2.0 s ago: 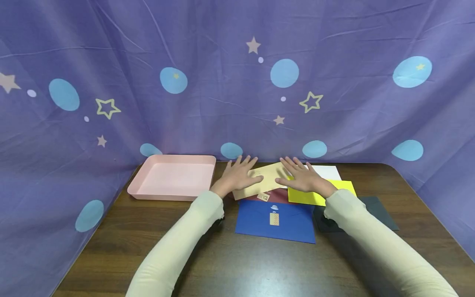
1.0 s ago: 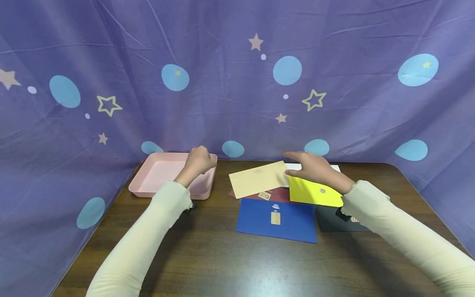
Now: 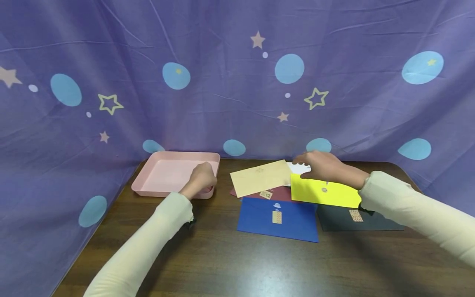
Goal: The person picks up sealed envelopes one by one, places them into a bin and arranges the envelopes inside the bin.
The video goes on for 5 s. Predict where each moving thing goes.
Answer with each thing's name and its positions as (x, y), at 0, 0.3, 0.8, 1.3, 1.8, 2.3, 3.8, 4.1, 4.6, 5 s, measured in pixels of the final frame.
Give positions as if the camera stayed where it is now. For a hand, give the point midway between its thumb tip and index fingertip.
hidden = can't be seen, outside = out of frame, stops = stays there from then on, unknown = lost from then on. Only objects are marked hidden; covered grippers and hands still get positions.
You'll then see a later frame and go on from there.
pink plastic tray: (177, 174) (183, 176) (191, 180) (193, 182) (197, 182) stops
bright yellow envelope: (326, 191) (326, 191) (326, 191) (326, 191) (326, 191) (326, 191) (326, 191) (326, 191) (339, 188) (340, 186)
left hand: (204, 181) (212, 184) (223, 189) (226, 191) (230, 190) (232, 187) (172, 157) (163, 162) (155, 180) (158, 176)
right hand: (292, 172) (301, 171) (315, 168) (321, 171) (322, 175) (325, 178) (335, 186) (336, 187) (335, 187) (340, 187)

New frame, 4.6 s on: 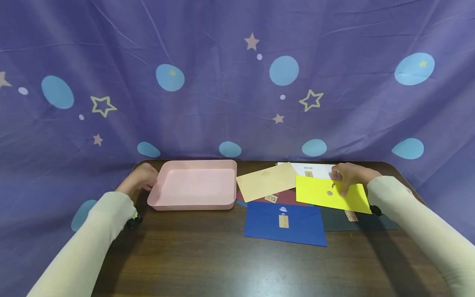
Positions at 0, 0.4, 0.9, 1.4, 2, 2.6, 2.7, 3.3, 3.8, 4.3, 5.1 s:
bright yellow envelope: (332, 194) (332, 194) (332, 192) (331, 192) (329, 189) (328, 188) (327, 187) (324, 182) (319, 178) (303, 165) (280, 152)
right hand: (331, 188) (335, 188) (337, 185) (340, 183) (343, 179) (342, 176) (342, 175) (341, 169) (338, 164) (324, 150) (302, 138)

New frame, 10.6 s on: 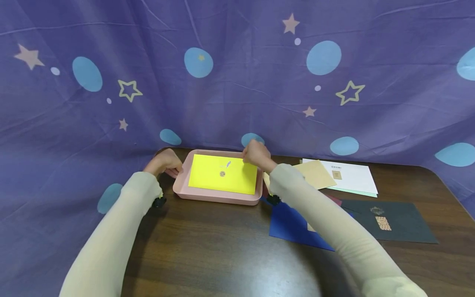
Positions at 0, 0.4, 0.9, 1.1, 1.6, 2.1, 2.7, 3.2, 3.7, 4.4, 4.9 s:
right hand: (237, 159) (237, 160) (237, 162) (237, 162) (237, 161) (238, 160) (237, 162) (235, 163) (241, 161) (262, 143) (285, 137)

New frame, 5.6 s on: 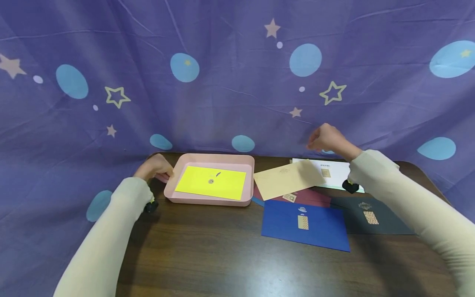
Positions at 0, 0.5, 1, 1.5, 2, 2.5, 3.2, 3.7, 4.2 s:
right hand: (303, 147) (307, 160) (306, 163) (305, 167) (305, 172) (305, 172) (306, 169) (308, 172) (312, 169)

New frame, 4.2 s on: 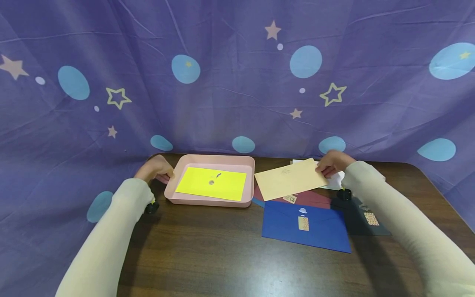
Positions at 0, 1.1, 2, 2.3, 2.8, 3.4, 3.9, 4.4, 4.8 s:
cream envelope: (290, 179) (292, 179) (294, 178) (296, 176) (295, 170) (289, 167) (288, 165) (279, 165) (273, 166)
right hand: (312, 170) (313, 168) (316, 168) (318, 167) (317, 164) (313, 160) (314, 156) (305, 156) (299, 157)

